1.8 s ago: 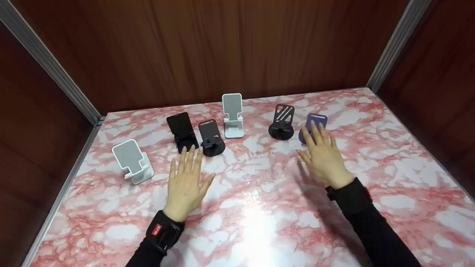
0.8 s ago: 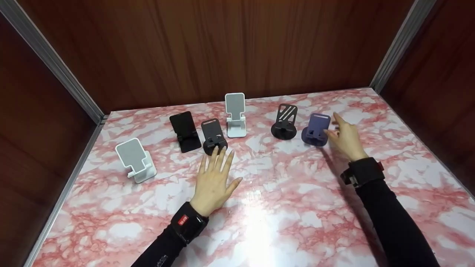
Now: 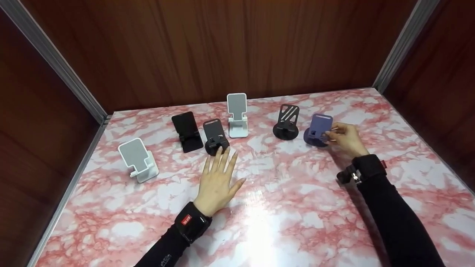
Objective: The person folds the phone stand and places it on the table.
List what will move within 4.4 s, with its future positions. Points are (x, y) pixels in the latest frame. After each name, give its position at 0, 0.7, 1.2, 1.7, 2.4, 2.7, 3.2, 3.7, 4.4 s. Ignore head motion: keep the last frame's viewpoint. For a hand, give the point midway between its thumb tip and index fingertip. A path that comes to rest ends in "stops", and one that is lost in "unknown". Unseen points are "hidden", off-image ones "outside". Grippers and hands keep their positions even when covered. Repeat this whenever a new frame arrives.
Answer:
purple phone stand: (318, 131) (315, 140) (299, 145) (283, 148) (262, 155) (258, 157) (255, 160) (250, 162) (251, 163)
right hand: (329, 130) (327, 139) (312, 143) (295, 147) (276, 153) (270, 156) (268, 158) (263, 161) (264, 160)

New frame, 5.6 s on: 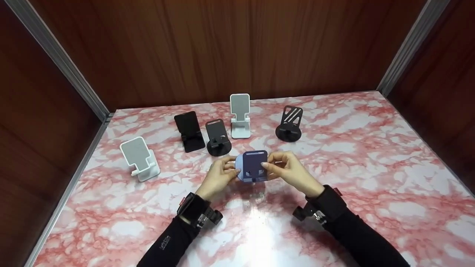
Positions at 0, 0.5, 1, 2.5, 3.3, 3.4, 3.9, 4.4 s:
left hand: (245, 162) (243, 159) (241, 154) (249, 154) (247, 154) (247, 154) (252, 156) (252, 157)
right hand: (268, 165) (269, 165) (272, 164) (275, 168) (271, 155) stops

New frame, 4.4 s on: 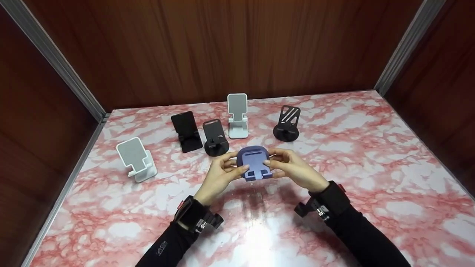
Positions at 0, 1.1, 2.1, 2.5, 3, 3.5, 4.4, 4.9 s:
purple phone stand: (254, 163) (254, 166) (253, 168) (253, 168) (253, 168) (254, 166) (264, 164) (276, 164)
left hand: (250, 158) (250, 160) (250, 163) (250, 163) (250, 162) (251, 160) (239, 156) (224, 161)
right hand: (267, 157) (266, 160) (265, 163) (265, 163) (265, 162) (266, 161) (276, 160) (289, 161)

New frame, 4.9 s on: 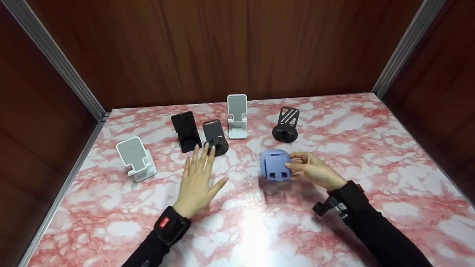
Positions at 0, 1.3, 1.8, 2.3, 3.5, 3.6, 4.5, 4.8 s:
purple phone stand: (275, 165) (326, 149) (327, 146) (325, 146) stops
right hand: (288, 162) (336, 146) (338, 140) (335, 142) (333, 136) (331, 136) (316, 139) unknown

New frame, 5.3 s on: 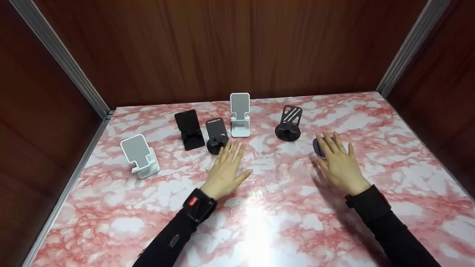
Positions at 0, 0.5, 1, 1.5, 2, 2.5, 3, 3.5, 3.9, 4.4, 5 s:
black phone stand with diagonal slots: (289, 123) (289, 123) (289, 123) (289, 123) (289, 123) (290, 124) (283, 129) (279, 136) (280, 134) (275, 137) (271, 143)
left hand: (251, 154) (268, 141) (276, 132) (279, 119) (283, 110) (288, 117) (283, 124) (278, 128) (279, 126) (273, 129) (269, 135)

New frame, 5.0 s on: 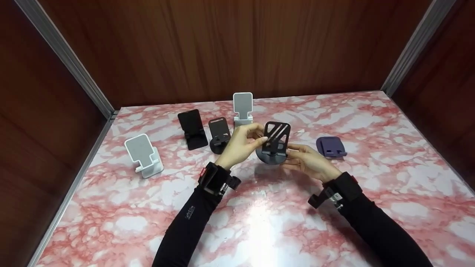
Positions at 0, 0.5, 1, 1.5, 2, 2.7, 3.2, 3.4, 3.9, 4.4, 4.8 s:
black phone stand with diagonal slots: (274, 142) (270, 149) (267, 151) (268, 151) (268, 151) (269, 151) (269, 151) (268, 151) (269, 152) (268, 151) (270, 147)
left hand: (271, 135) (268, 140) (262, 144) (263, 145) (262, 146) (263, 148) (261, 149) (261, 150) (261, 152) (260, 152) (261, 142)
right hand: (286, 147) (279, 153) (276, 154) (278, 153) (279, 152) (283, 147) (282, 145) (282, 145) (282, 144) (282, 143) (284, 140)

